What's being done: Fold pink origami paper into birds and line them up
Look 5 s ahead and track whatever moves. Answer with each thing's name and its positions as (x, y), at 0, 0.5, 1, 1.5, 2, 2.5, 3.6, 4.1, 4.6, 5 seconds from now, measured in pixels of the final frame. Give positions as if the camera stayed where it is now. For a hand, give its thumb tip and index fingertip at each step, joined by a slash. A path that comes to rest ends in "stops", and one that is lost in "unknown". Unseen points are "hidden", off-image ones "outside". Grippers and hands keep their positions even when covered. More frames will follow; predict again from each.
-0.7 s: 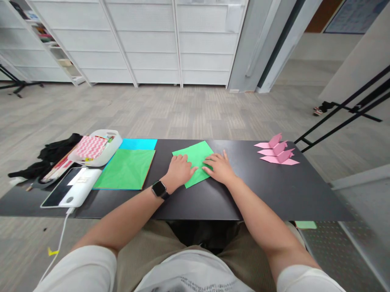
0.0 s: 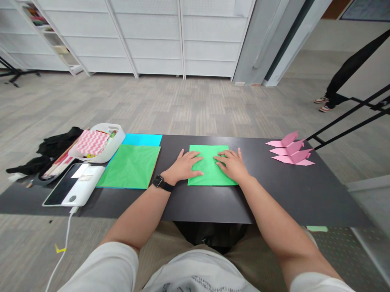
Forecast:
green origami paper sheet: (211, 165) (211, 165) (212, 163) (213, 158) (208, 153) (205, 181) (209, 167) (212, 161) (209, 153) (212, 154)
left hand: (202, 174)/(204, 159) (202, 174)/(203, 159) (201, 168)/(202, 156) (192, 152)/(190, 155) (187, 148)/(186, 150) (196, 159)/(199, 156) (201, 176)/(201, 156) (203, 183)/(205, 168) (199, 166)/(200, 168) (190, 155)/(197, 152)
right hand: (218, 163)/(212, 159) (239, 155)/(237, 151) (230, 155)/(230, 156) (233, 150)/(234, 152) (234, 150)/(235, 150) (218, 167)/(213, 163) (222, 168)/(220, 156) (227, 164)/(226, 152) (234, 163)/(223, 157) (234, 156)/(228, 155)

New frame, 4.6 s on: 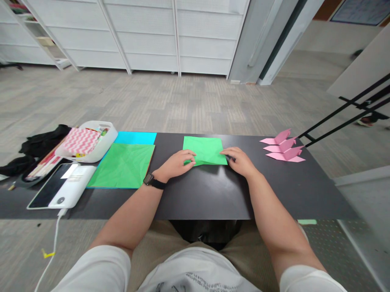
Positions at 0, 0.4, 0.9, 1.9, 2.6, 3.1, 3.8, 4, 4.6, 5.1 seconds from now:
green origami paper sheet: (204, 151) (208, 152) (206, 150) (205, 148) (202, 161) stops
left hand: (194, 164)/(195, 166) (185, 153)/(192, 150) (191, 159)/(191, 157) (184, 150)/(180, 137) (203, 167)/(204, 156) stops
right hand: (229, 160)/(218, 154) (229, 154)/(224, 153) (229, 152)/(226, 153) (225, 154)/(223, 142) (220, 165)/(214, 157) (219, 164)/(214, 157) (219, 163)/(216, 159) (218, 159)/(216, 155) (207, 167)/(206, 160) (217, 166)/(214, 158)

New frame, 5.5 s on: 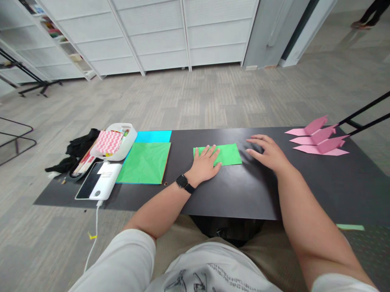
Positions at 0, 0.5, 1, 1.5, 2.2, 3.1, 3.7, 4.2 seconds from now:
green origami paper sheet: (219, 156) (219, 155) (216, 155) (216, 155) (217, 155) (214, 146) (222, 153) (221, 152)
left hand: (221, 164)/(221, 150) (218, 162)/(221, 150) (200, 163)/(200, 144) (200, 152)/(201, 138) (220, 168)/(218, 156) (216, 160)/(215, 155) (209, 159)/(215, 160) unknown
right hand: (245, 153)/(243, 143) (227, 163)/(223, 155) (226, 163)/(222, 154) (226, 163)/(223, 154) (227, 165)/(223, 153) (233, 157)/(225, 154) (233, 161)/(226, 157) (232, 159)/(233, 161)

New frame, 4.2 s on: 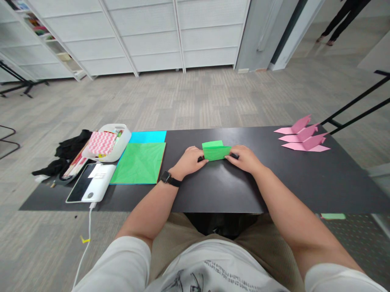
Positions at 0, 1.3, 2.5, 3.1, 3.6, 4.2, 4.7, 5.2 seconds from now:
green origami paper sheet: (215, 151) (219, 159) (222, 164) (221, 165) (221, 165) (220, 165) (214, 159) (215, 159)
right hand: (226, 157)/(226, 158) (228, 155)/(226, 153) (223, 152)/(223, 150) (219, 156)/(217, 155) (218, 156)/(216, 156) (220, 152)/(217, 153) (222, 156)/(219, 155) (222, 157)/(220, 154)

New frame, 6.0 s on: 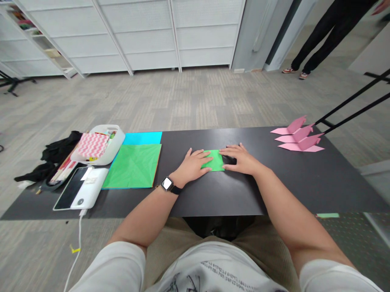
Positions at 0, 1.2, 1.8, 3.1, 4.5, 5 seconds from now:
green origami paper sheet: (213, 161) (212, 160) (208, 157) (192, 139) (205, 154) (209, 158)
left hand: (210, 169)/(213, 160) (209, 168)/(213, 160) (196, 153)/(196, 153) (184, 143)/(179, 131) (206, 169)/(209, 167) (208, 168)/(213, 170)
right hand: (223, 165)/(218, 153) (225, 147)/(224, 140) (218, 160)/(216, 156) (222, 153)/(219, 149) (225, 159)/(222, 159) (226, 157)/(223, 157)

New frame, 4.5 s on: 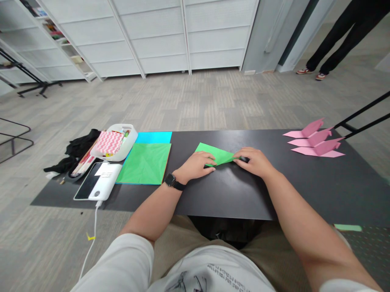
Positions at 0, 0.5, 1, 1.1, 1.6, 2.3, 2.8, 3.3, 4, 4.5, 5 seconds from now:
left hand: (215, 169)/(218, 168) (217, 169)/(221, 171) (215, 169)/(219, 167) (216, 170)/(219, 168) (216, 170)/(221, 165) (220, 169)/(220, 168) (219, 171)/(224, 166) (219, 167)/(220, 162) stops
right hand: (234, 160)/(231, 161) (235, 159)/(232, 159) (234, 157)/(231, 156) (233, 157)/(230, 156) (232, 157)/(232, 155) (231, 157)/(231, 157) (231, 157)/(229, 157) (223, 161)/(226, 161) (220, 163)/(223, 165) (226, 156)/(230, 159) (235, 149)/(239, 153)

